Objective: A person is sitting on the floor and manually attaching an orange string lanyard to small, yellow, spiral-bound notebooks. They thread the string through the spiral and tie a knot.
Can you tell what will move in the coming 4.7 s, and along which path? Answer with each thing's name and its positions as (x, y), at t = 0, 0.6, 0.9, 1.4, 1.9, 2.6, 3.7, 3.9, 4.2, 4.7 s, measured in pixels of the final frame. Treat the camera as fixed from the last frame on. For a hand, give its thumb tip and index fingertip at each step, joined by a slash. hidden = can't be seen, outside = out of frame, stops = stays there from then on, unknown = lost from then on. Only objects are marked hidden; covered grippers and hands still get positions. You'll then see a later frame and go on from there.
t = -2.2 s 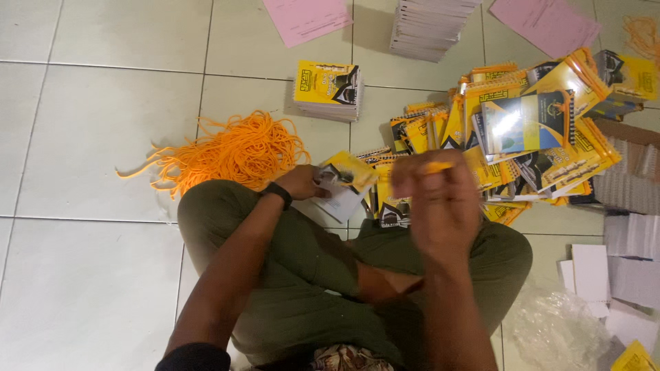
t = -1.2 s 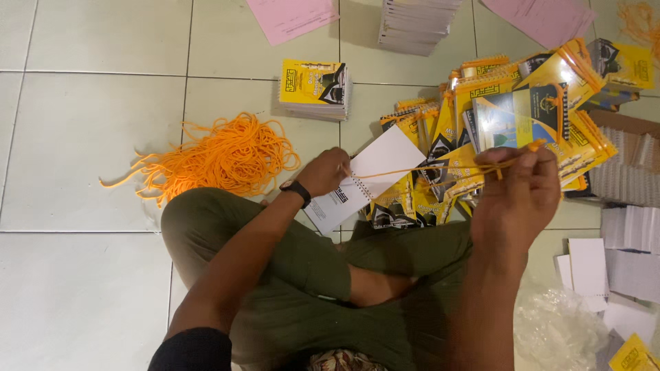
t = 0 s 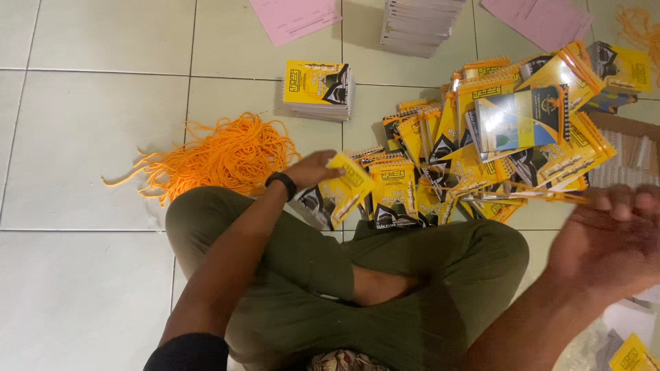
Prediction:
yellow spiral notebook: (335, 191) (327, 210) (342, 331) (340, 317) (334, 206) (356, 238) (386, 236) (386, 245) (384, 252) (382, 257)
orange string lanyard: (505, 196) (448, 225) (420, 256) (406, 197) (455, 205) (383, 203) (388, 229) (386, 235) (382, 239) (380, 240)
left hand: (344, 171)/(335, 154) (312, 190)/(326, 178) (351, 302)/(370, 304) (364, 292)/(374, 291) (316, 174)/(315, 166) (344, 198)/(350, 200) (370, 226)/(386, 214) (375, 238)/(385, 220) (371, 242)/(383, 224) (374, 244)/(380, 229)
right hand: (651, 218)/(646, 214) (550, 237)/(553, 241) (474, 182)/(479, 188) (458, 89)/(467, 88) (539, 215)/(542, 210) (403, 208)/(396, 210) (392, 237)/(389, 232) (384, 241)/(382, 239) (381, 243)/(382, 240) (386, 250)/(388, 235)

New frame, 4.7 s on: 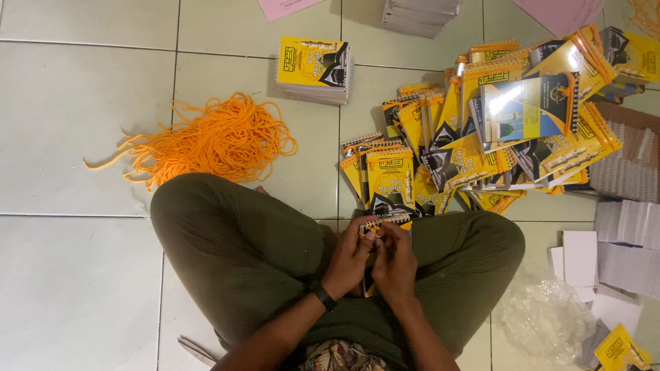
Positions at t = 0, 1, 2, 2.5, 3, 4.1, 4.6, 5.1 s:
yellow spiral notebook: (379, 247) (377, 252) (375, 211) (387, 173) stops
orange string lanyard: (377, 229) (383, 225) (360, 196) hidden hidden hidden hidden hidden
yellow spiral notebook: (312, 62) (312, 62) (312, 62) (312, 62) (312, 62) (312, 62) (313, 67) (270, 45)
orange string lanyard: hidden hidden hidden hidden hidden (436, 207) (489, 212) (472, 224)
left hand: (371, 233)/(378, 218) (371, 230)/(377, 229) (353, 208)/(358, 187) (242, 160)/(246, 155) (239, 145)/(230, 149) (314, 173)/(317, 181) (313, 78)/(275, 64) (262, 47)/(254, 36)
right hand: (383, 239)/(385, 225) (385, 232)/(393, 232) (361, 242)/(368, 219) (376, 206)/(378, 181) (373, 201)/(378, 181) (573, 279)/(578, 255) (594, 247)/(583, 257) (625, 273)/(619, 259)

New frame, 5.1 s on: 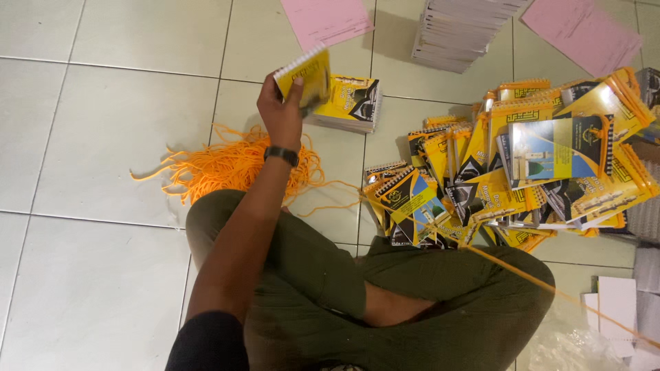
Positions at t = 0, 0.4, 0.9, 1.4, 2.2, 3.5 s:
yellow spiral notebook: (305, 80) (360, 242) (359, 268) stops
orange string lanyard: (495, 260) (446, 252) (422, 261) (415, 256) (414, 267) (331, 205)
left hand: (298, 79)/(291, 69) (350, 216)/(354, 207) (341, 248)/(329, 208) (346, 251)/(336, 210) (353, 248)/(344, 251) (363, 256)/(364, 243)
right hand: outside/(659, 313) (483, 256)/(478, 249) (447, 267)/(440, 258) (450, 274)/(435, 257) (417, 274)/(423, 225) (366, 292)/(406, 232)

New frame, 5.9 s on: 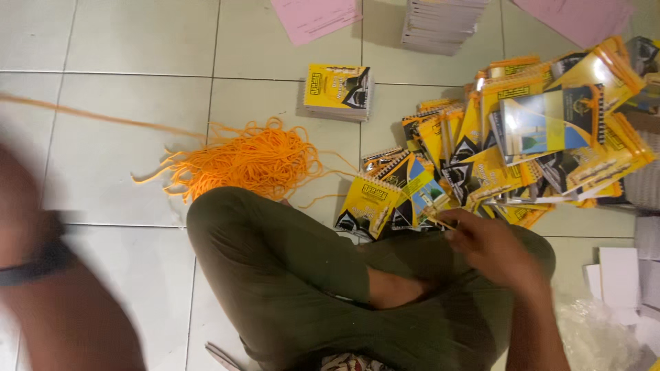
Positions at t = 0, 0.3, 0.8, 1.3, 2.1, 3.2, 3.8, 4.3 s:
orange string lanyard: (206, 137) (412, 197) (386, 207) (384, 206) (385, 210) (392, 209) (393, 214) (397, 208)
left hand: (90, 28)/outside (377, 177)/(380, 150) (389, 197)/(394, 200) (388, 194)/(393, 189) (386, 194)/(390, 188) (396, 207)/(396, 198) (393, 214)/(393, 218) (393, 208)/(398, 198)
right hand: (454, 232)/(442, 218) (466, 208)/(459, 198) (406, 201)/(401, 204) (382, 215)/(384, 221) (391, 223)/(393, 234) (409, 209)/(409, 206) (400, 207)/(396, 213) (407, 204)/(404, 207)

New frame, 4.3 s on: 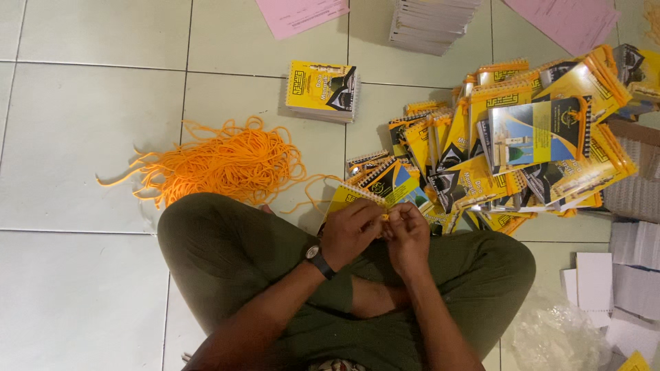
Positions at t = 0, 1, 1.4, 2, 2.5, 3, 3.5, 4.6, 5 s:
yellow spiral notebook: (353, 205) (353, 205) (353, 205) (353, 205) (353, 205) (353, 205) (355, 221) (345, 362) (322, 211)
orange string lanyard: (383, 216) (383, 220) (381, 221) (378, 221) (383, 226) (381, 234) (501, 266) (407, 217) (445, 182)
left hand: (379, 217)/(384, 207) (384, 220)/(385, 215) (384, 219)/(377, 217) (376, 217)/(368, 220) (382, 224)/(385, 219) (381, 244)/(377, 243) (352, 205)/(349, 196) (385, 323)/(375, 333) (299, 183)/(296, 176)
right hand: (393, 211)/(390, 214) (389, 216)/(384, 218) (383, 221)/(381, 220) (382, 222)/(376, 223) (387, 218)/(382, 223) (390, 228)/(386, 235) outside/(655, 332) (463, 95)/(475, 95) (566, 192)/(581, 181)

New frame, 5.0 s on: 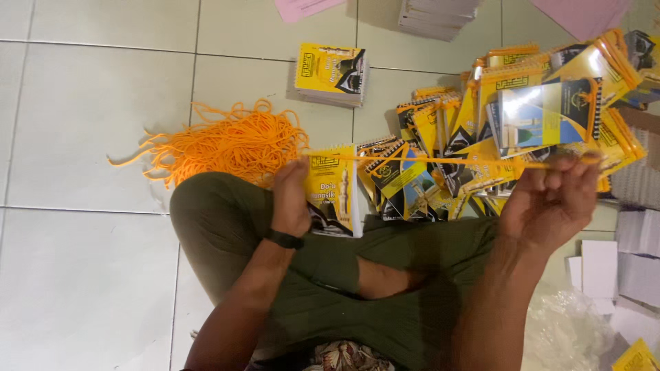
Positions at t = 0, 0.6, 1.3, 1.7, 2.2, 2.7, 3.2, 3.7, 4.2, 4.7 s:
yellow spiral notebook: (330, 192) (364, 296) (366, 235) (382, 236) (387, 262) (385, 260) (382, 263) (382, 264) (386, 263) (388, 260)
orange string lanyard: (454, 161) (374, 219) (378, 194) (379, 236) (382, 231) (382, 231) (377, 232) (381, 235) (390, 231) (388, 230)
left hand: (308, 163)/(305, 157) (386, 251)/(380, 258) (345, 193)/(355, 185) (380, 216)/(382, 202) (383, 236)/(388, 220) (380, 230)/(384, 218) (375, 229)/(379, 229) (373, 234)/(381, 230) (372, 229)/(377, 233) (372, 231)/(379, 219)
right hand: (576, 168)/(592, 156) (365, 180)/(370, 153) (402, 208)/(405, 194) (391, 228)/(388, 226) (387, 233)/(385, 231) (390, 237)/(391, 220) (387, 241)/(386, 231) (384, 244)/(385, 234) (379, 242)/(383, 238) (371, 247)/(369, 248)

